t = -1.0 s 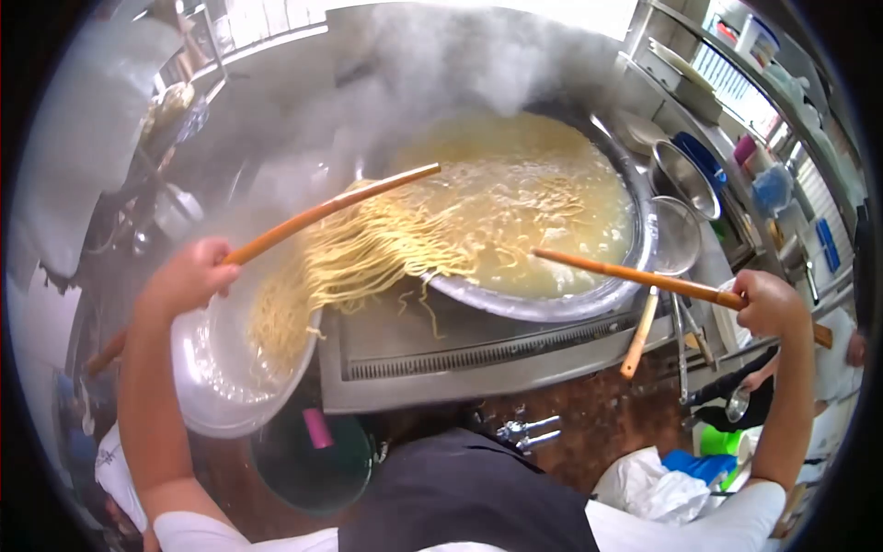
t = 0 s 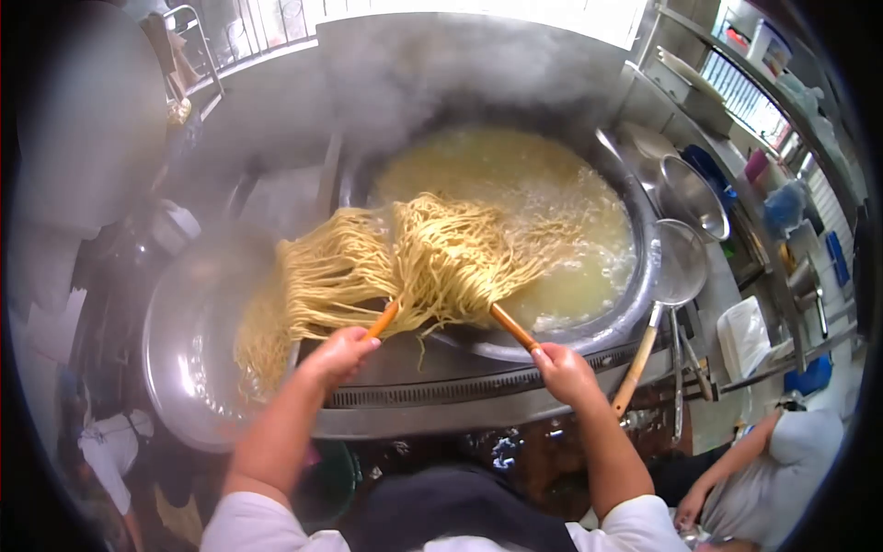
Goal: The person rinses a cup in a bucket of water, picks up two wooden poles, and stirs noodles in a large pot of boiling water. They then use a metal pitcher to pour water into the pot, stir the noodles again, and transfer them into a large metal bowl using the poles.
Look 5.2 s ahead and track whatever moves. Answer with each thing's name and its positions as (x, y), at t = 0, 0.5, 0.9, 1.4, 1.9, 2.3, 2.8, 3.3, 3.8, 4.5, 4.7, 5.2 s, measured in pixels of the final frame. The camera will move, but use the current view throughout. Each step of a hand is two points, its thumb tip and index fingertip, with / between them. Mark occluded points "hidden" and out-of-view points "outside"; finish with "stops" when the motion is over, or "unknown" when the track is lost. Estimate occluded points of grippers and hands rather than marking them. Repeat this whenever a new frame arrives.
long wooden pole: (370, 334) (272, 341) (187, 407) (129, 316) (268, 234) (342, 291) (390, 336) (244, 358) (188, 435) (138, 340) (213, 225) (335, 246)
long wooden pole: (521, 335) (348, 309) (231, 312) (479, 280) (667, 324) (553, 316) (521, 336) (326, 312) (224, 371) (599, 362) (722, 343) (571, 300)
mass of yellow noodles: (414, 262) (296, 269) (260, 331) (363, 278) (363, 278) (390, 269) (393, 267) (339, 256) (286, 302) (342, 279) (342, 279) (360, 296)
left hand: (378, 339)/(375, 344) (271, 366)/(284, 365) (181, 430)/(183, 425) (94, 363)/(95, 347) (320, 235)/(318, 234) (360, 298)/(351, 297) (391, 348)/(390, 355) (242, 374)/(254, 376) (185, 463)/(187, 462) (110, 375)/(108, 356) (221, 229)/(220, 225) (362, 250)/(357, 247)
right hand: (538, 347)/(538, 354) (376, 334)/(406, 333) (220, 321)/(231, 320) (570, 294)/(590, 295) (659, 325)/(667, 329) (552, 314)/(559, 321) (538, 344)/(538, 350) (327, 322)/(368, 322) (218, 383)/(222, 376) (666, 395)/(669, 380) (737, 356)/(742, 356) (564, 298)/(565, 301)

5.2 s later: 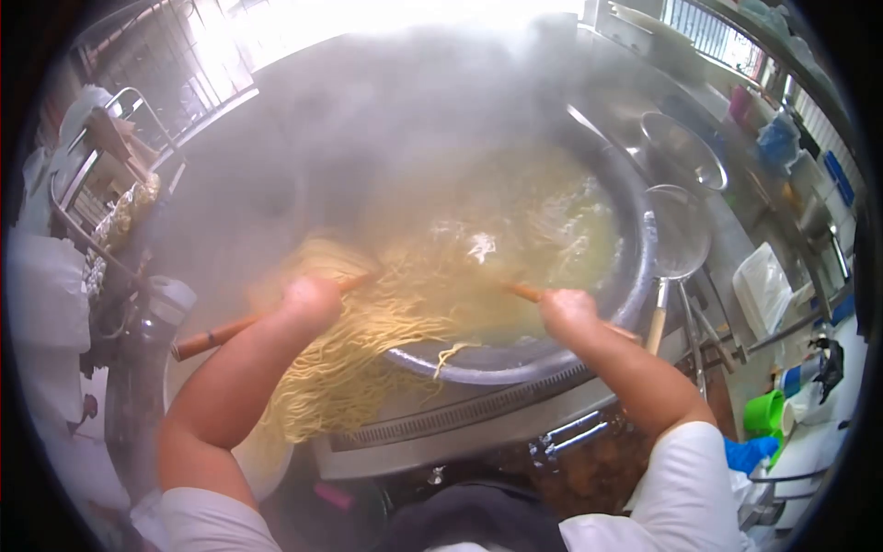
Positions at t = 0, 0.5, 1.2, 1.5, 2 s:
long wooden pole: (301, 304) (349, 357) (220, 433) (229, 490) (171, 532)
long wooden pole: (559, 304) (498, 335) (226, 405) (211, 437) (222, 441)
mass of yellow noodles: (356, 331) (358, 313) (284, 343) (277, 382) (278, 386)
left hand: (326, 302)/(323, 298) (344, 372)/(345, 379) (229, 466)/(239, 463) (234, 506)/(240, 506) (170, 551)/(162, 542)
right hand: (551, 304)/(554, 305) (508, 340)/(515, 343) (225, 412)/(251, 401) (213, 450)/(218, 440) (215, 445)/(230, 436)

